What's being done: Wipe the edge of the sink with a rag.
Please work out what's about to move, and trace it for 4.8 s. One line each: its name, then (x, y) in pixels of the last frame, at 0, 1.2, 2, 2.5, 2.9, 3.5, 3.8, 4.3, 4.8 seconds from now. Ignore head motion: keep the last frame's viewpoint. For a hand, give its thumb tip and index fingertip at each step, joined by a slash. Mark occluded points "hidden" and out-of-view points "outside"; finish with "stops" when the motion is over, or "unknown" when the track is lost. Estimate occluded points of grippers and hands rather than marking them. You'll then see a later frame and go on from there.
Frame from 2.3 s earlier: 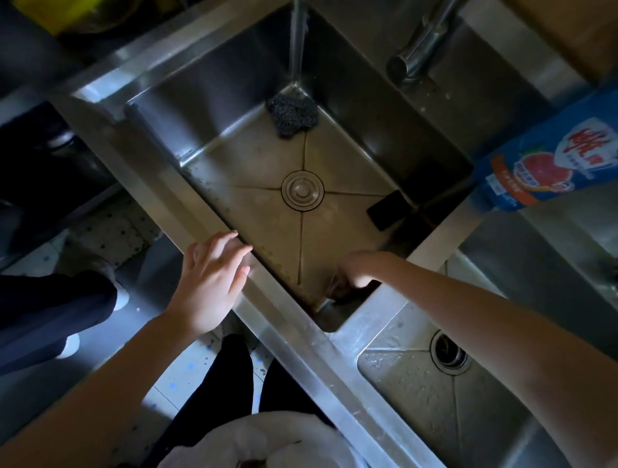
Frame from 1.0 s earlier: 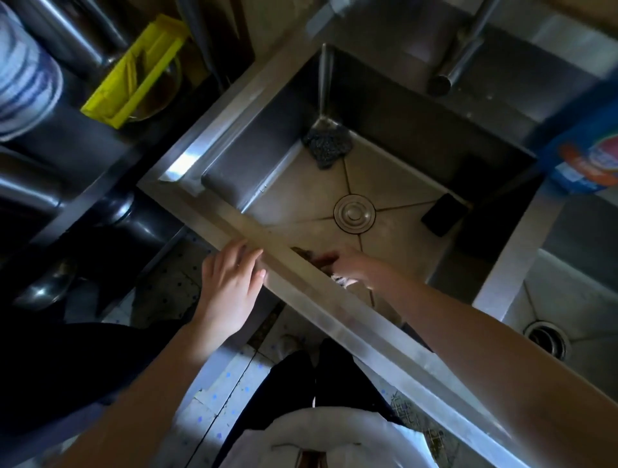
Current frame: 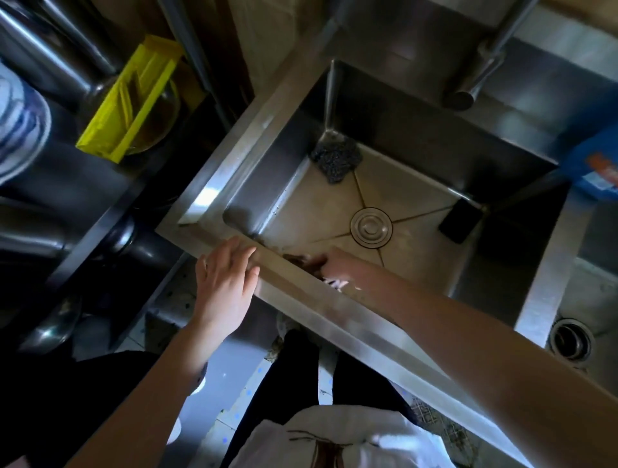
brown rag: (312, 266) (332, 278) (398, 319) (272, 244) (308, 266) (410, 328) (381, 309) (420, 333) (381, 310)
left hand: (253, 267)/(250, 252) (301, 286)/(302, 273) (299, 289)/(302, 269) (244, 258)/(247, 242) (244, 244)/(247, 234) (316, 270)/(316, 259) (333, 297)/(331, 284) (341, 301)/(335, 289) (303, 266)/(302, 257)
right hand: (320, 274)/(312, 275) (345, 284)/(324, 283) (405, 330)/(390, 330) (279, 249)/(263, 246) (318, 274)/(304, 271) (423, 338)/(407, 338) (388, 316)/(372, 318) (411, 328)/(414, 336) (390, 314)/(370, 316)

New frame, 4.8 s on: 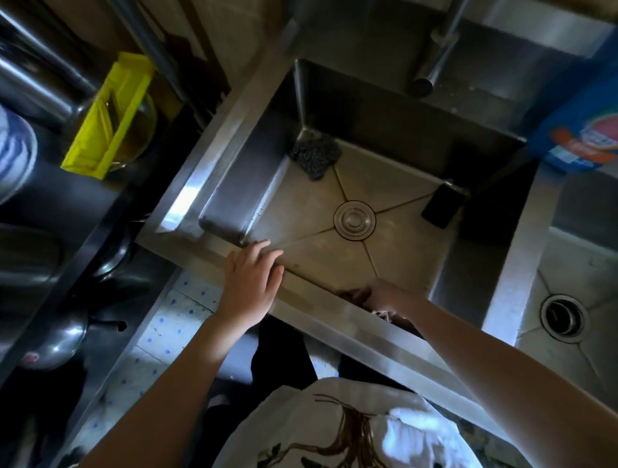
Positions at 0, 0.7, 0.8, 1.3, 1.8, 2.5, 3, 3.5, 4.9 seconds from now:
brown rag: (365, 301) (262, 250) (260, 244) (232, 212) (279, 134) (273, 150) (267, 171) (287, 113) (351, 158)
left hand: (279, 265)/(280, 257) (207, 201)/(213, 192) (205, 195)/(210, 183) (215, 151)/(226, 133) (226, 132)/(237, 116) (236, 128)/(244, 112) (239, 123)/(247, 106) (237, 122)/(247, 103) (299, 110)/(312, 92)
right hand: (374, 305)/(355, 308) (278, 253)/(261, 250) (264, 241)/(259, 240) (237, 191)/(227, 204) (275, 135)/(276, 123) (278, 139)/(271, 140) (260, 173)/(263, 164) (284, 113)/(283, 106) (353, 161)/(359, 156)

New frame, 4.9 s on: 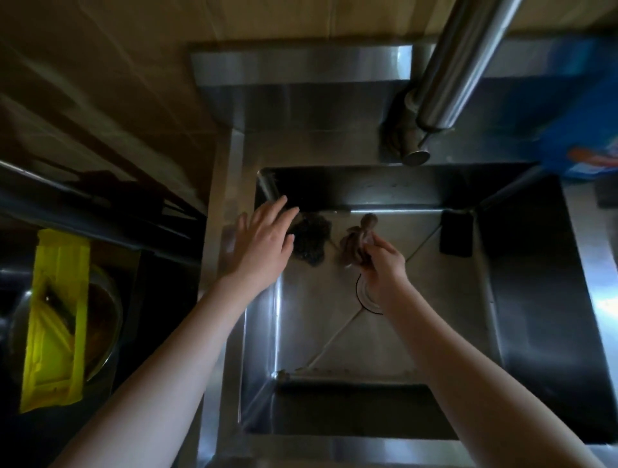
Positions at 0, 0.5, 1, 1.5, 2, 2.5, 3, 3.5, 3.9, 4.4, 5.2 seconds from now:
brown rag: (357, 242) (440, 189) (341, 196) (443, 196) (340, 201) (411, 193) (347, 199) (392, 192) (348, 197) (422, 216) (417, 227)
left hand: (291, 231)/(295, 204) (315, 188)/(323, 158) (302, 188)/(317, 165) (308, 198)/(320, 161) (305, 198)/(315, 167) (305, 195)/(319, 161) (304, 192)/(321, 161) (304, 193)/(317, 166) (303, 192)/(306, 174) (303, 193)/(306, 176) (307, 193)/(302, 189)
right hand: (363, 247)/(363, 235) (434, 185)/(444, 180) (341, 191)/(349, 186) (441, 188)/(445, 186) (346, 197)/(347, 191) (412, 193)/(412, 187) (361, 191)/(362, 188) (400, 184)/(400, 184) (360, 191)/(359, 187) (411, 230)/(414, 214) (415, 253)/(409, 235)

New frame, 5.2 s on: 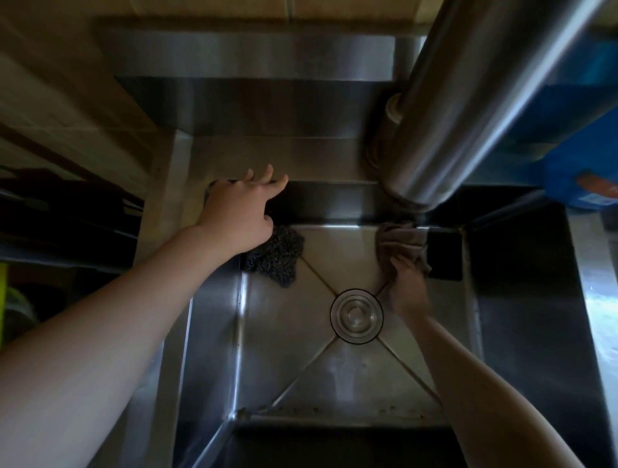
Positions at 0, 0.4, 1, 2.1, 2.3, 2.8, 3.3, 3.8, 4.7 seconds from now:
brown rag: (401, 247) (346, 242) (330, 288) (308, 308) (319, 270) (302, 316) (265, 298) (264, 296) (262, 322)
left hand: (264, 218)/(258, 213) (267, 210)/(271, 177) (262, 212)/(257, 204) (262, 214)/(283, 179) (263, 212)/(285, 172) (248, 228)/(264, 181) (186, 316)/(189, 272) (163, 389)/(170, 348) outside/(158, 439)
right hand: (397, 276)/(391, 255) (337, 262)/(328, 245) (335, 320)/(318, 305) (320, 333)/(303, 315) (319, 289)/(303, 270) (314, 348)/(293, 323) (265, 320)/(251, 302) (262, 326)/(249, 308) (267, 347)/(250, 331)

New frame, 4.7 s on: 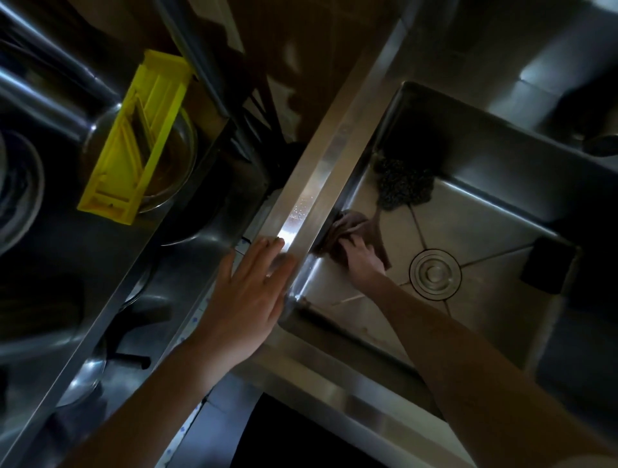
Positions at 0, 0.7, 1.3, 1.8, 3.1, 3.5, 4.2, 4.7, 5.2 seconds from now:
brown rag: (353, 237) (361, 308) (421, 342) (362, 308) (378, 311) (450, 353) (399, 328) (434, 351) (427, 347)
left hand: (281, 293)/(290, 262) (312, 340)/(314, 311) (359, 396)/(351, 367) (363, 400)/(350, 376) (364, 401)/(352, 382) (384, 408)/(373, 373) (416, 418)/(396, 390) (406, 427)/(389, 394) (397, 423)/(382, 386)
right hand: (350, 259)/(338, 240) (372, 340)/(353, 332) (432, 377)/(402, 361) (366, 338)/(341, 323) (382, 341)/(367, 326) (444, 385)/(431, 371) (404, 353)/(381, 340) (434, 377)/(417, 369) (428, 377)/(406, 365)

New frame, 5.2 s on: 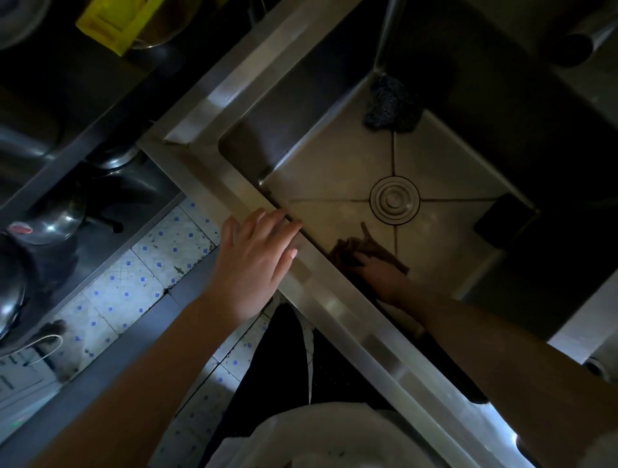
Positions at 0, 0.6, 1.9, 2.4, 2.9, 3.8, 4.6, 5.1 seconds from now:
brown rag: (363, 257) (318, 214) (444, 285) (432, 292) (450, 280) (439, 282) (449, 272) (412, 308)
left hand: (291, 247)/(293, 225) (278, 245)/(282, 224) (368, 290)/(359, 269) (360, 292)/(350, 272) (350, 293)/(339, 277) (343, 291)/(337, 274) (337, 276)/(330, 265) (333, 275)/(328, 265)
right hand: (354, 280)/(340, 269) (307, 233)/(303, 224) (454, 308)/(447, 287) (426, 323)/(431, 308) (466, 296)/(470, 284) (417, 295)/(427, 277) (462, 274)/(457, 274) (419, 311)/(417, 314)

